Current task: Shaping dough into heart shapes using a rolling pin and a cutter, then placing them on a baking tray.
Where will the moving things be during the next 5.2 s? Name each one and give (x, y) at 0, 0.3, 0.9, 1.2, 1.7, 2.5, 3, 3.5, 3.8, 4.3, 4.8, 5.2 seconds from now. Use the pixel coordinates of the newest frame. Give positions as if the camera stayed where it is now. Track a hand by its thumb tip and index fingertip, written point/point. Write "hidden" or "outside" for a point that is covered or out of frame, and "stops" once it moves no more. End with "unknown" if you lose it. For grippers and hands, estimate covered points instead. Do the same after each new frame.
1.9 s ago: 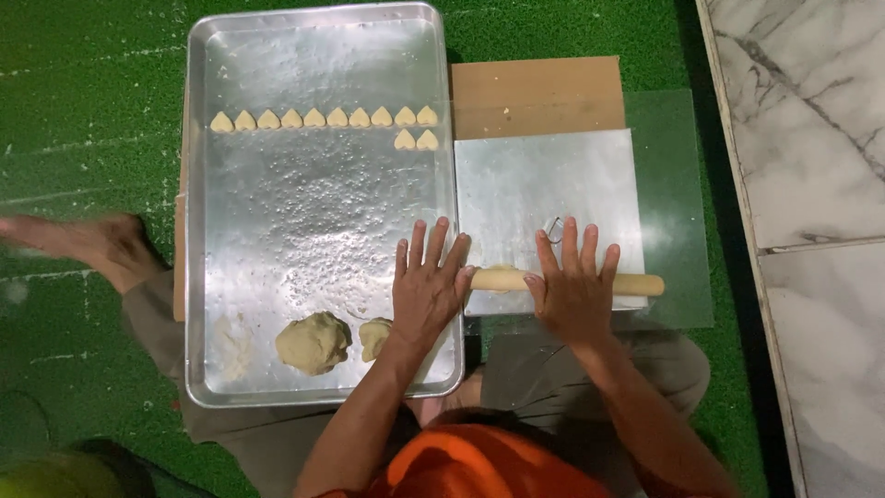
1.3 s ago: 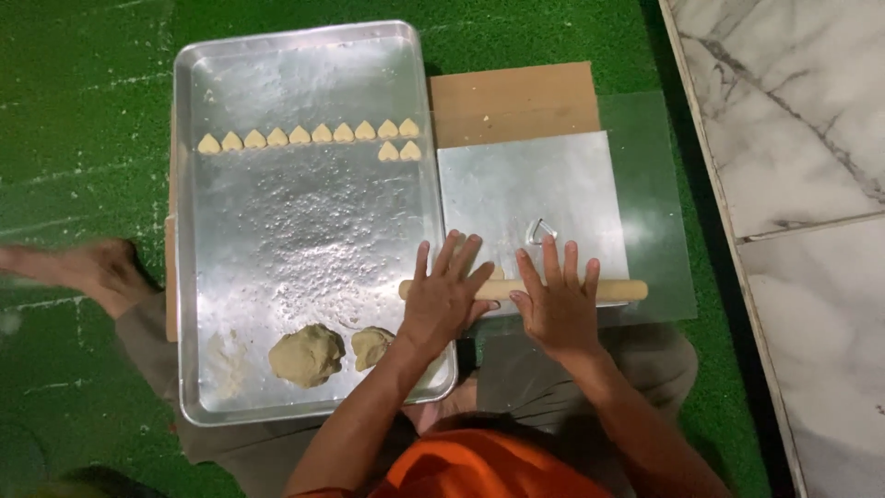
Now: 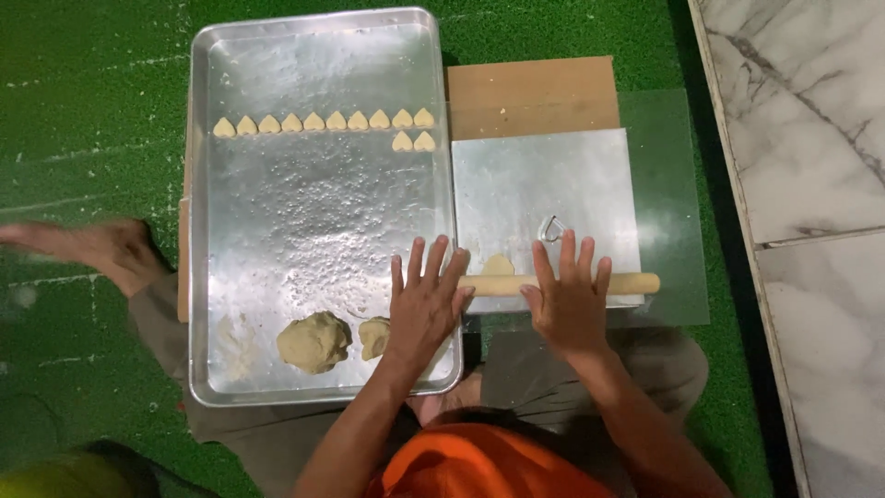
wooden rolling pin: (532, 285) (534, 293) (534, 286) (534, 268) (527, 242) (529, 272) (529, 251) (533, 284) (533, 307) (513, 345) stops
small flattened dough piece: (498, 268) (498, 268) (498, 268) (498, 268) (498, 268) (498, 268) (498, 268) (498, 268) (498, 268) (497, 266) (509, 234) (502, 244)
left hand: (472, 285)/(464, 250) (472, 311)/(464, 271) (473, 327)/(464, 281) (475, 270)/(463, 234) (467, 214)/(458, 184) (470, 279)/(459, 238) (473, 235)/(463, 203) (469, 305)/(462, 264) (447, 330)/(460, 300) (428, 376)/(444, 344) (423, 370)/(438, 339) (423, 371)/(439, 334)
right hand: (524, 284)/(535, 244) (524, 310)/(538, 263) (524, 317)/(538, 266) (532, 265)/(538, 228) (529, 208)/(536, 167) (531, 271)/(536, 231) (524, 235)/(539, 193) (534, 305)/(542, 263) (539, 342)/(550, 301) (508, 249)/(501, 234) (522, 231)/(517, 226) (526, 290)/(517, 274)

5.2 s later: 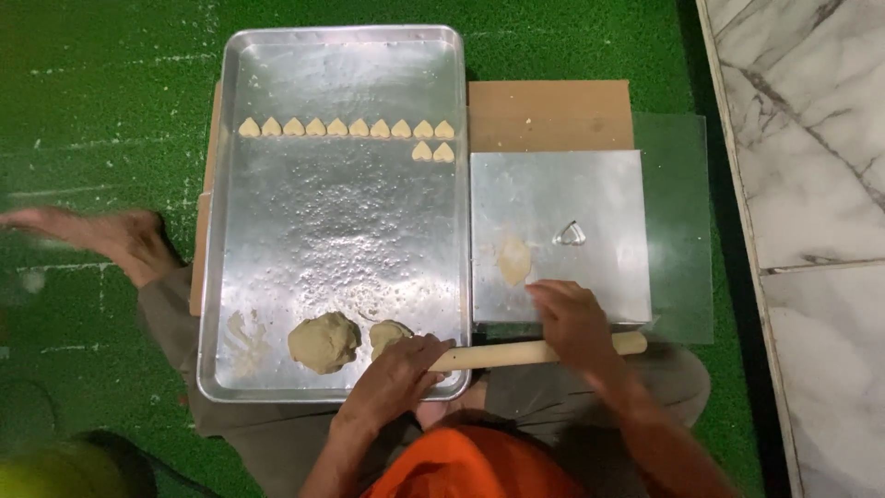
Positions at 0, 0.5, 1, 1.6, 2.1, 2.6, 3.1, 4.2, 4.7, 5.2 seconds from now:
wooden rolling pin: (520, 353) (525, 317) (541, 269) (541, 245) (538, 272) (510, 349) (503, 344) (555, 336) stops
metal heart-shaped cutter: (570, 234) (570, 234) (581, 201) (590, 149) (590, 149) (590, 149) (590, 149) (578, 149) (549, 228) (519, 259)
left hand: (432, 380)/(449, 344) (444, 324)/(457, 304) (479, 257)/(475, 236) (473, 185)/(465, 159) (466, 237)/(461, 204) (440, 357)/(456, 334) (436, 366)/(445, 340) (509, 329)/(502, 285) (499, 298)/(498, 271) (510, 272)/(507, 257)
right hand: (537, 304)/(528, 288) (543, 330)/(546, 302) (565, 274)/(562, 248) (569, 219)/(577, 179) (557, 272)/(569, 229) (536, 268)/(533, 252) (526, 231)/(522, 226) (574, 185)/(583, 156) (551, 225)/(554, 225) (520, 271)/(526, 262)

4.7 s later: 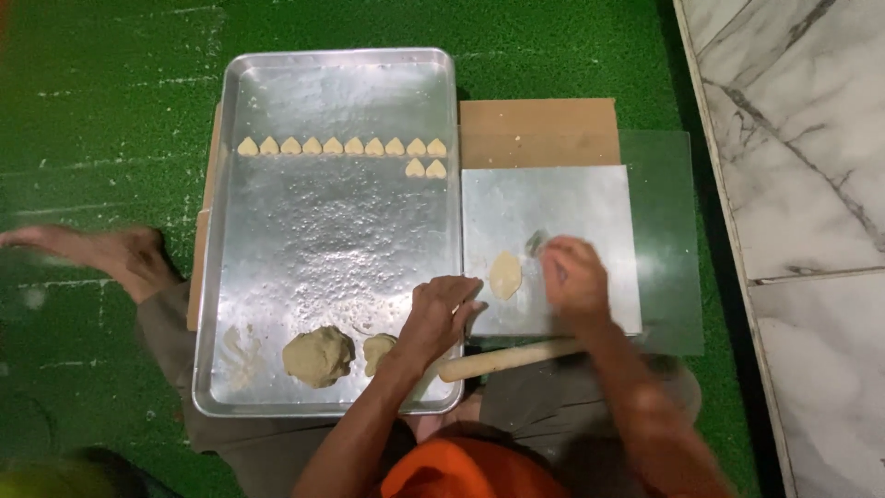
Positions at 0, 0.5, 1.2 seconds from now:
metal heart-shaped cutter: (536, 245) (507, 276) (504, 274)
left hand: (489, 315)/(487, 288) (499, 289)/(496, 274) (495, 288)/(493, 271)
right hand: (539, 242)/(541, 241) (508, 288)/(514, 279) (508, 290)/(514, 272)

